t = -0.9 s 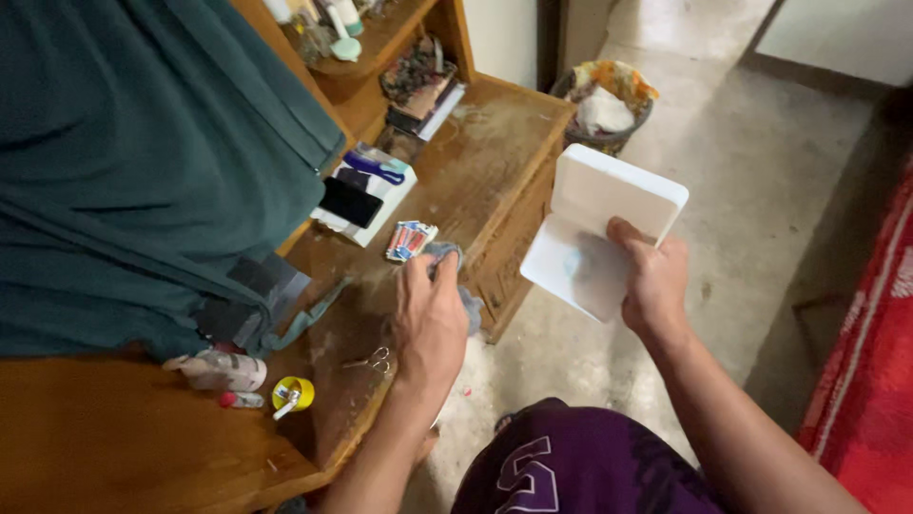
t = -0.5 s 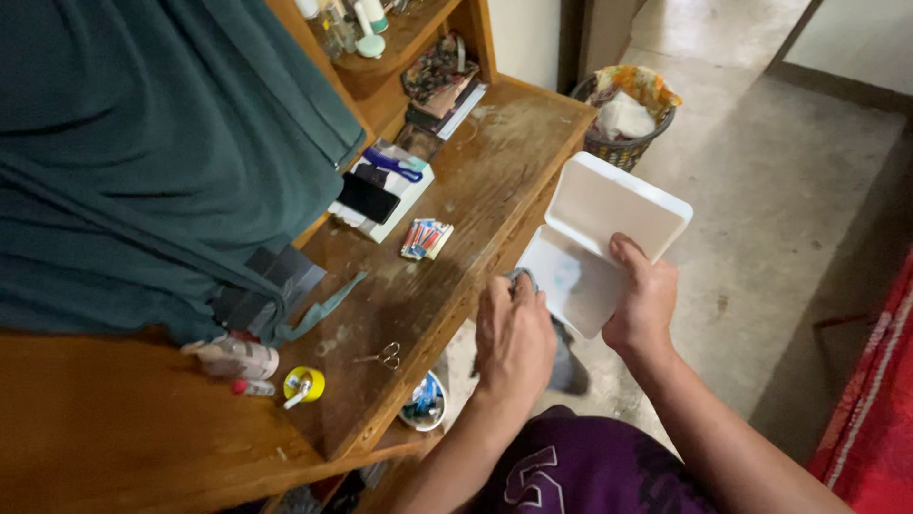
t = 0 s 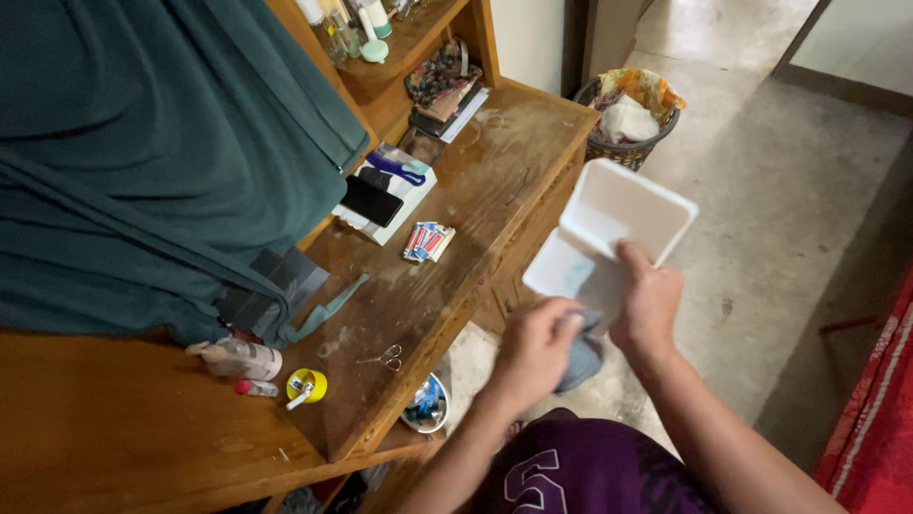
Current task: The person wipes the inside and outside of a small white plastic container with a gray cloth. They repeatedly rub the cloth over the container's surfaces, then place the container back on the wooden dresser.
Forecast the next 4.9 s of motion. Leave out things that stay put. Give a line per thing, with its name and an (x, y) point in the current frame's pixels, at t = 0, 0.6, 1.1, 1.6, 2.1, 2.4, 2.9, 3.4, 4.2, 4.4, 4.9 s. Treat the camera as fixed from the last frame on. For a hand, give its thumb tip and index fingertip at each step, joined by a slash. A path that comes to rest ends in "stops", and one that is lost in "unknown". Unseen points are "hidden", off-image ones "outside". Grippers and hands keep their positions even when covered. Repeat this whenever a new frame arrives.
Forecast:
white hinged plastic container: (606, 246) (602, 239) (589, 246) (578, 243) (582, 242) (592, 240) (595, 240) (549, 302) (541, 342) stops
gray cloth: (576, 351) (545, 344) (524, 326) (525, 320) (522, 316) (529, 317) (549, 331) (489, 311) (506, 315) (515, 299) (517, 311)
left hand: (570, 319)/(574, 308) (529, 288)/(523, 277) (507, 286)/(502, 264) (509, 269)/(506, 265) (509, 264)/(504, 262) (508, 279)/(510, 266) (518, 288)/(533, 292) (502, 283)/(495, 281) (523, 260)/(506, 244) (515, 255)/(499, 244) (511, 264)/(519, 276)
right hand: (622, 248)/(617, 243) (623, 239)/(616, 230) (606, 240)/(594, 235) (596, 241)/(585, 232) (598, 243)/(588, 234) (612, 238)/(604, 233) (616, 246)/(610, 237) (568, 265)/(581, 229) (544, 296)/(534, 286) (542, 295)/(540, 287) (542, 304)/(535, 274)

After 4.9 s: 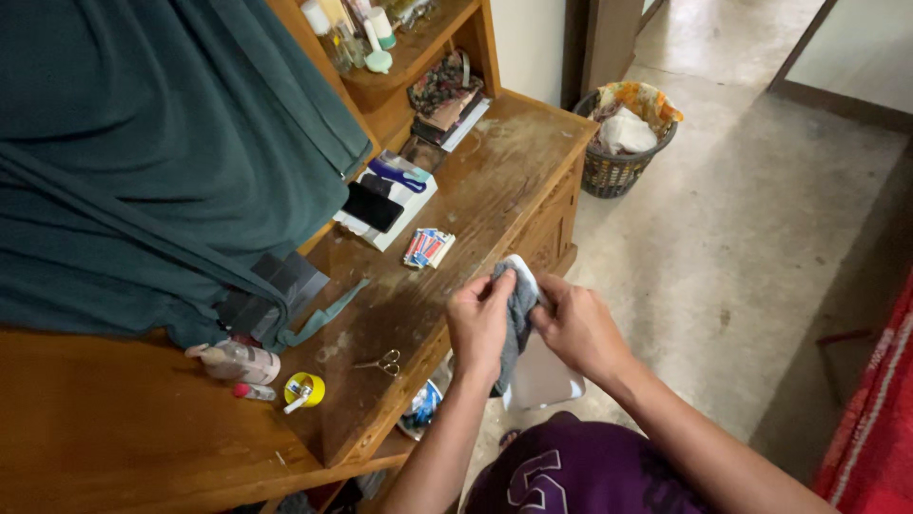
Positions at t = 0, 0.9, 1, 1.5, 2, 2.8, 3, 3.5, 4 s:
white hinged plastic container: (536, 343) (523, 347) (526, 347) (512, 350) (558, 318) (556, 297) (565, 283) (484, 298) (405, 273)
gray cloth: (514, 317) (507, 323) (508, 325) (514, 340) (497, 383) (476, 330) (495, 354) (478, 397) (428, 362)
left hand: (509, 271)/(516, 283) (513, 281)/(515, 281) (516, 287)/(518, 286) (536, 321)/(523, 306) (509, 346)/(508, 341) (458, 287)/(454, 265) (468, 305)/(486, 292) (454, 343)/(455, 333) (382, 316)/(385, 308)
right hand: (539, 311)/(532, 281) (536, 306)/(511, 294) (533, 306)/(510, 295) (544, 297)/(522, 298) (588, 268)/(572, 276) (582, 242)/(570, 244) (599, 242)/(586, 245) (519, 268)/(509, 267) (492, 266)/(489, 278)

